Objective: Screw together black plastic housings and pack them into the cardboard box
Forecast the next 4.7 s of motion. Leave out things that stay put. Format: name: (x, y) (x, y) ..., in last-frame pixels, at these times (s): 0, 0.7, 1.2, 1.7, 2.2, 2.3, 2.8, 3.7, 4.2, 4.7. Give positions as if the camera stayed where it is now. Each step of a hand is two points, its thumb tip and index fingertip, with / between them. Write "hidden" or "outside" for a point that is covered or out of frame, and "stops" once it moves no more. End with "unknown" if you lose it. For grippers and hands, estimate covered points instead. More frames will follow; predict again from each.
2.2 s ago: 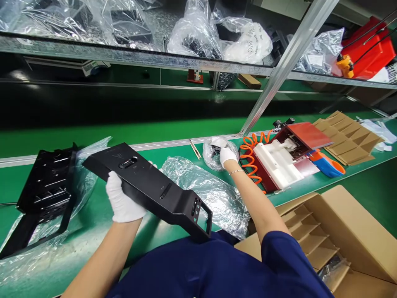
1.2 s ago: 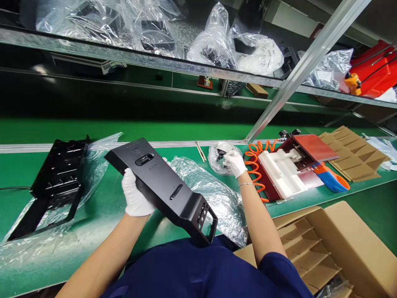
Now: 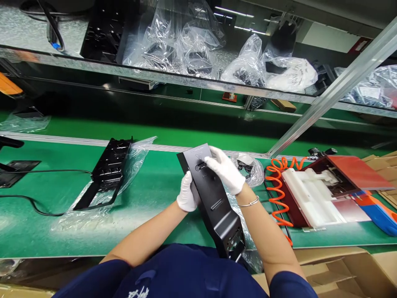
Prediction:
long black plastic housing: (213, 199) (196, 192) (190, 190) (194, 191) (196, 191) (199, 193) (210, 197) (212, 199) (214, 203) (202, 183)
small black plastic clip: (203, 163) (212, 178) (215, 184) (219, 175) (221, 171) (222, 169) (200, 161) (199, 165) (200, 170) hidden
left hand: (188, 171)/(201, 166) (172, 163)/(190, 164) (166, 160)/(185, 161) (169, 161)/(188, 162) (172, 162)/(189, 163) (174, 162)/(193, 162) (187, 164)/(198, 161) (188, 166)/(201, 165) (190, 170)/(202, 168) (167, 150)/(195, 146)
right hand: (203, 155)/(204, 146) (219, 178)/(217, 179) (211, 185)/(213, 184) (220, 176)/(215, 174) (225, 169)/(220, 170) (222, 167)/(220, 168) (200, 159)/(202, 161) (201, 163)/(199, 154) (193, 161)/(197, 157) (228, 212)/(225, 199)

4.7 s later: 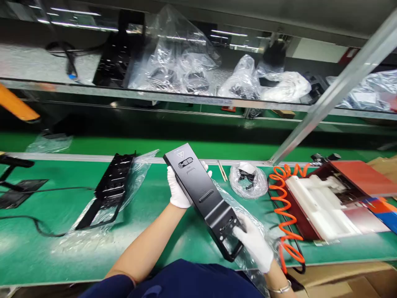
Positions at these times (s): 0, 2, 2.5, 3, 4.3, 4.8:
long black plastic housing: (204, 197) (383, 257) (353, 228) (353, 228) (353, 228) (348, 234)
clear plastic bag: (243, 219) (224, 217) (224, 217) (225, 218) (200, 195) (199, 190)
left hand: (169, 165)/(195, 160) (218, 202)/(217, 202) (218, 203)/(216, 202) (193, 182)/(191, 183) (193, 175)/(194, 172) (197, 178)/(194, 172)
right hand: (232, 227)/(229, 213) outside (380, 191)/(367, 191) (275, 267)/(267, 250) (377, 274)/(358, 264) outside

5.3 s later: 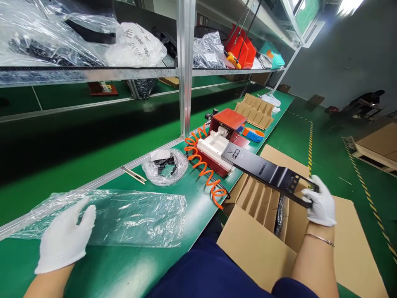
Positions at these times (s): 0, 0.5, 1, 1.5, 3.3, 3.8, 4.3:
long black plastic housing: (267, 171) (215, 194) (65, 162) (83, 161) hidden (143, 197) (143, 204)
clear plastic bag: (109, 218) (80, 231) stops
left hand: (96, 206)/(93, 194) (170, 230)/(165, 219) (99, 206)/(99, 203) (107, 201)/(98, 183) unknown
right hand: (308, 188)/(314, 174) (255, 155)/(251, 132) (119, 227)/(141, 184) (138, 194)/(141, 177) (154, 202)/(148, 193) (187, 180)/(180, 170) unknown

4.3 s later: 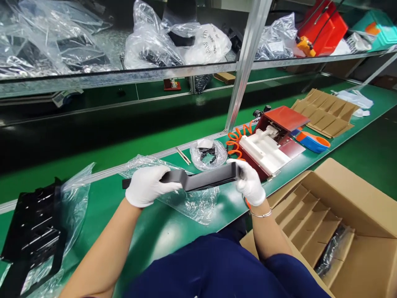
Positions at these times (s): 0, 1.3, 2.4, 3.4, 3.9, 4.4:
long black plastic housing: (189, 180) (166, 207) (161, 216) (153, 214) (171, 199) (176, 181)
left hand: (184, 182)/(164, 182) (125, 248)/(127, 227) (143, 263)/(147, 243) (138, 258)/(139, 241) unknown

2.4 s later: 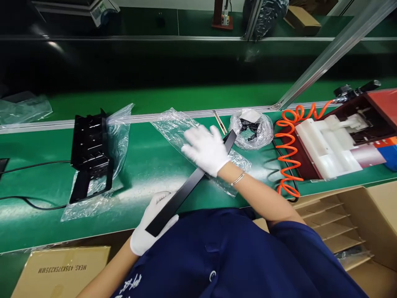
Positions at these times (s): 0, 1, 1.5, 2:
long black plastic housing: (194, 180) (187, 175) (202, 166) (243, 159)
right hand: (184, 146)/(186, 137) (176, 157)/(177, 144) (265, 128)/(251, 118) unknown

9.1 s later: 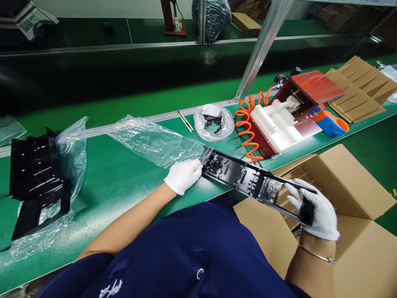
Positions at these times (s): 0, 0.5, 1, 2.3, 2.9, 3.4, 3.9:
long black plastic housing: (249, 180) (241, 184) hidden (158, 152) (160, 149) (145, 158) (214, 123)
clear plastic bag: (160, 145) (158, 147) (179, 155) (155, 153) (160, 151) (141, 157) (206, 115)
left hand: (198, 166)/(196, 172) (199, 167)/(197, 175) (213, 177)/(211, 182) (202, 180)/(201, 186) (135, 148)/(132, 147) (133, 129)/(156, 141) (209, 136)/(217, 142)
right hand: (298, 189)/(296, 180) (284, 185)/(281, 176) unknown

